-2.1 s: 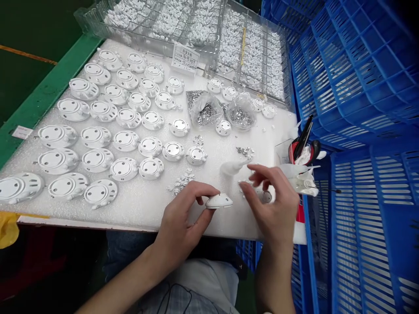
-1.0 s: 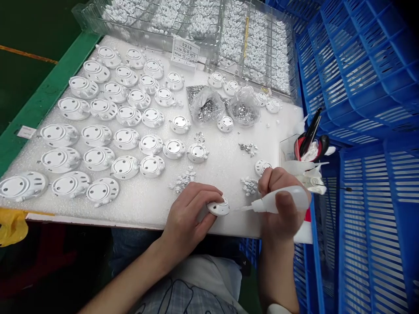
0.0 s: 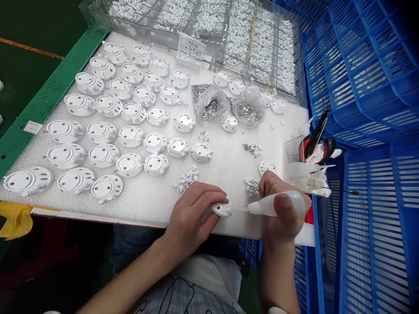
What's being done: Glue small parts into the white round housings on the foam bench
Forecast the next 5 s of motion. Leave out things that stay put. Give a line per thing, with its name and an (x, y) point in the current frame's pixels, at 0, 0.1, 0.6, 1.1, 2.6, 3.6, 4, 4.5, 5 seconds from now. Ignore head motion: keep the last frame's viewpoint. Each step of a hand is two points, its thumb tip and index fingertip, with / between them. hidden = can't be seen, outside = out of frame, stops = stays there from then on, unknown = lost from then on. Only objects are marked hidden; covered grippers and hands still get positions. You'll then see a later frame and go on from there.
white round housing: (221, 208) (222, 209) (222, 209) (222, 209) (219, 209) (215, 216) (214, 216) (210, 210) (216, 203)
translucent glue squeeze bottle: (278, 205) (277, 205) (278, 205) (278, 205) (280, 171) (230, 137) stops
tiny silver part: hidden hidden hidden hidden hidden hidden (204, 144) (221, 165) (226, 189)
left hand: (221, 202)/(229, 206) (222, 203)/(230, 206) (222, 203)/(229, 205) (222, 203)/(229, 205) (220, 207)/(225, 209) (206, 209)/(220, 214) (204, 210)/(218, 215) (210, 205)/(221, 200) (216, 202)/(228, 187)
right hand: (273, 192)/(273, 215) (273, 192)/(273, 215) (275, 192)/(274, 216) (276, 194)/(274, 216) (259, 177)/(265, 167) (219, 147)/(217, 151) (209, 144)/(211, 152) (223, 165)/(220, 168) (228, 187)/(225, 192)

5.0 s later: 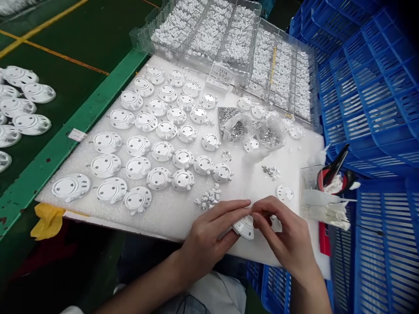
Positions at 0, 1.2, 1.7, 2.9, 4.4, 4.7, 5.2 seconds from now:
white round housing: (244, 227) (249, 229) (250, 230) (251, 230) (251, 229) (254, 230) (257, 235)
tiny silver part: (251, 212) (254, 208) (264, 211) (266, 213) stops
left hand: (242, 225)/(257, 212) (237, 222)/(265, 213) (262, 229)/(261, 220) (263, 229)/(267, 220) (263, 225)/(265, 221) (266, 226)/(269, 219) (261, 230)/(274, 221)
right hand: (253, 210)/(251, 215) (258, 210)/(254, 212) outside unknown

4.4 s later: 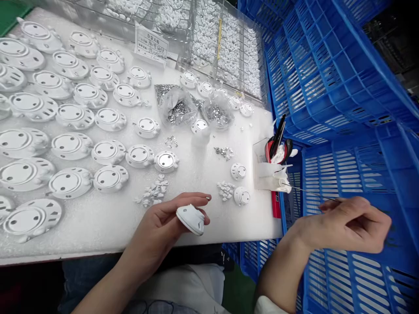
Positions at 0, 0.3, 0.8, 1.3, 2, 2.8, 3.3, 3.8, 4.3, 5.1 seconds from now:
white round housing: (191, 219) (193, 219) (198, 223) (214, 234) (190, 212) (187, 214) (189, 214) stops
tiny silver part: (208, 197) (209, 197) (211, 200) (219, 201) (204, 213) (195, 221) (197, 222) (200, 220) (202, 219) (203, 216)
left hand: (202, 212)/(207, 206) (205, 213)/(209, 204) (204, 217)/(213, 205) (207, 232)/(228, 211) (191, 208)/(194, 212) (184, 209)/(196, 215) (187, 214)/(200, 217) (190, 213)/(203, 217) (189, 213)/(201, 217) (188, 207)/(198, 212)
right hand: (363, 196)/(340, 203) (321, 202)/(337, 199) (215, 208)/(210, 205) (219, 202)/(218, 207) (209, 215)/(207, 216) (201, 220)/(194, 223) (202, 220)/(197, 225) (203, 220)/(199, 222) (203, 220)/(201, 226) (205, 216)/(205, 223)

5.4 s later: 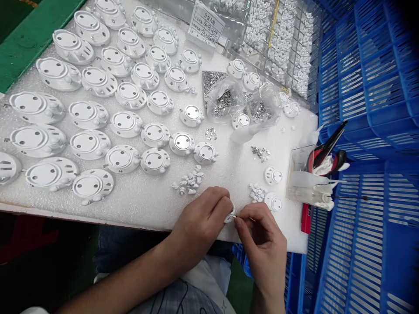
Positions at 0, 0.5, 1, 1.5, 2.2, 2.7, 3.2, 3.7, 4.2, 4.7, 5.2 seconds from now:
white round housing: (227, 214) (227, 216) (227, 214) (226, 213) (235, 228) (234, 227) (227, 231) (201, 261) (195, 239) (231, 214) (229, 215)
small white plastic part: hidden hidden hidden hidden hidden hidden hidden (192, 195) (220, 199) (257, 207) (242, 217)
left hand: (226, 203)/(231, 221) (226, 204)/(231, 220) (226, 203)/(231, 219) (220, 204)/(229, 219) (243, 227)/(238, 224) (239, 224)/(240, 226) (236, 235)/(230, 230) (212, 272)/(203, 260) (208, 238)/(200, 234) (229, 209)/(239, 215) (226, 211)/(239, 216)
right hand: (236, 215)/(236, 222) (235, 214)/(234, 222) (234, 215)/(233, 222) (235, 217)/(235, 223) (232, 222)/(233, 221) (237, 222)/(241, 218) (245, 225)/(241, 227) (194, 196)/(196, 199) (212, 197)/(217, 202) (251, 208)/(254, 206) (236, 216)/(237, 216)

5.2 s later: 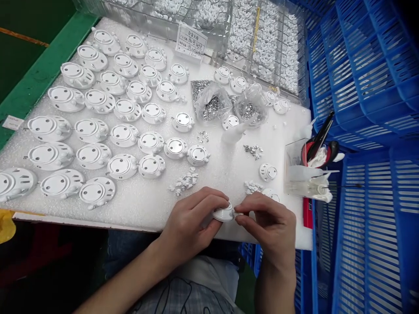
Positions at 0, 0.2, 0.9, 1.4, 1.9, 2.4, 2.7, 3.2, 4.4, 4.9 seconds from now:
left hand: (221, 209)/(232, 212) (220, 209)/(232, 213) (221, 209)/(230, 211) (220, 210)/(230, 212) (220, 210)/(230, 212) (220, 209)/(229, 212) (217, 209)/(236, 211) (220, 210)/(234, 212) (234, 225)/(240, 213) (235, 230)/(238, 215)

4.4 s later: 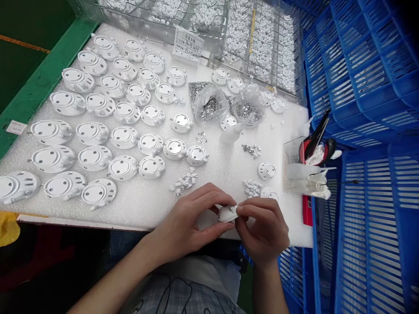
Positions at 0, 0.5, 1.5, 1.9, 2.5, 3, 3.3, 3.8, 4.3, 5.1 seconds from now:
white round housing: (227, 214) (227, 216) (229, 225) (229, 225) (226, 227) (207, 219) (224, 207) (229, 202) stops
translucent glue squeeze bottle: (228, 140) (228, 140) (228, 140) (228, 140) (228, 140) (261, 127) (302, 137) (298, 172) (285, 173) (284, 175)
left hand: (233, 223)/(238, 211) (234, 227)/(236, 213) (236, 243)/(241, 224) (239, 249)/(245, 226) (238, 259)/(235, 228) (203, 209)/(210, 203) (224, 186)/(223, 197) (227, 182)/(224, 192) (228, 180)/(225, 188) (225, 178)/(225, 189)
right hand: (236, 210)/(235, 211) (235, 211)/(233, 214) (232, 219)/(240, 223) (234, 217)/(240, 222) (248, 218)/(252, 214) (241, 136)/(247, 135) (314, 141)/(291, 151) (288, 158)/(286, 185) (275, 156)/(279, 188) (269, 158)/(278, 191)

